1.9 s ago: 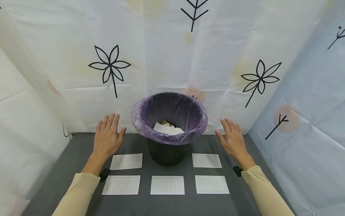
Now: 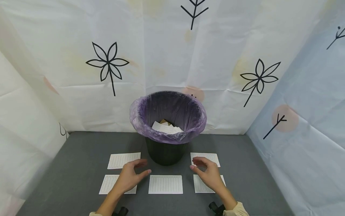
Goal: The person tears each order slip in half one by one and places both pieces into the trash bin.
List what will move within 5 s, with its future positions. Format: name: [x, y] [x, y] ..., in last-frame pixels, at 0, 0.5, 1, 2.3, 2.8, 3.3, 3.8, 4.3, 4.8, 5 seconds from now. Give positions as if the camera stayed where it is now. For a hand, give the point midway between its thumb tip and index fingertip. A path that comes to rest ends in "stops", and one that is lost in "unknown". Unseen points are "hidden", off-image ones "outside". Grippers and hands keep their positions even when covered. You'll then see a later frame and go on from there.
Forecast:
white lined order slip: [165, 184] [165, 184] [166, 184] [168, 179] [172, 172] stops
left hand: [148, 167] [155, 178] [155, 181] [165, 175] [170, 167] [171, 165] [171, 165] stops
right hand: [191, 164] [177, 178] [174, 183] [176, 176] [175, 167] [173, 165] stops

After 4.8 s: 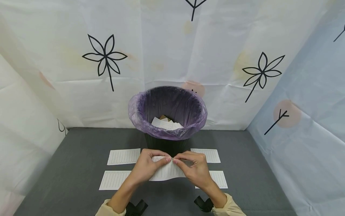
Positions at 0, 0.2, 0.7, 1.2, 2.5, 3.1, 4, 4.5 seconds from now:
white lined order slip: [170, 169] [170, 169] [170, 168] [170, 169] [171, 167] [171, 165] [162, 160] [158, 157]
left hand: [171, 160] [171, 159] [171, 160] [170, 158] [169, 158] [169, 156] [164, 150] [160, 147]
right hand: [172, 162] [172, 162] [172, 161] [173, 160] [176, 161] [176, 159] [180, 159] [186, 158]

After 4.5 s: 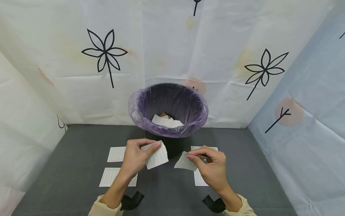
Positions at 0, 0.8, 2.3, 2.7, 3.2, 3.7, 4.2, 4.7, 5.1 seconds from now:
white lined order slip: [158, 155] [155, 143] [161, 86] [160, 86] [161, 92] hidden hidden hidden hidden
left hand: [160, 145] [159, 132] [167, 73] [166, 75] [164, 82] [165, 83] [161, 91] [160, 102] [162, 117]
right hand: [187, 157] [198, 138] [189, 76] [183, 79] [181, 85] [179, 88] [183, 94] [189, 106] [194, 119]

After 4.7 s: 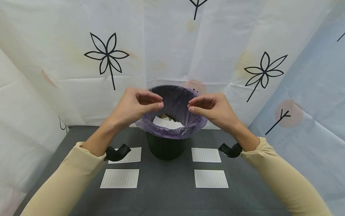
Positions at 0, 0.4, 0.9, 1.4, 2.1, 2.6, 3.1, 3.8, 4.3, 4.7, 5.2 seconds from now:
left hand: [161, 104] [163, 118] [163, 138] [163, 152] [158, 165] [147, 169] [126, 170] [112, 174] [111, 175] [113, 177] [114, 178]
right hand: [189, 108] [194, 120] [194, 139] [188, 152] [183, 166] [176, 172] [170, 176] [161, 176] [149, 174] [141, 172] [136, 172]

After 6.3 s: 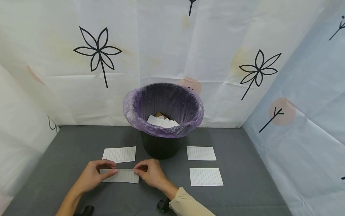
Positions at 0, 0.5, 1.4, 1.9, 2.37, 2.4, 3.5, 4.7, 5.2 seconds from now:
white lined order slip: [120, 176] [128, 176] [153, 168] [163, 166] [166, 164] [166, 164] [167, 165] [166, 163] [166, 162]
left hand: [115, 169] [124, 170] [150, 164] [160, 161] [164, 159] [164, 159] [166, 159] [163, 158] [163, 157]
right hand: [132, 172] [140, 168] [158, 163] [167, 160] [168, 158] stops

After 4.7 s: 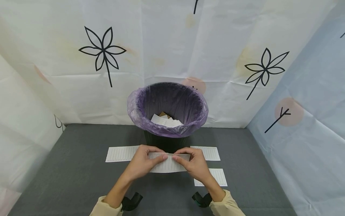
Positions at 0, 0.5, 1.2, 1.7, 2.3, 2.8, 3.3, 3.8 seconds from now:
white lined order slip: [169, 163] [170, 162] [167, 159] [161, 156] [154, 157] [154, 153] [147, 135] [150, 115]
left hand: [167, 157] [166, 157] [164, 151] [160, 149] [155, 149] [156, 145] [150, 126] [155, 107]
right hand: [173, 158] [174, 158] [177, 154] [182, 153] [189, 152] [195, 146] [201, 130] [203, 112]

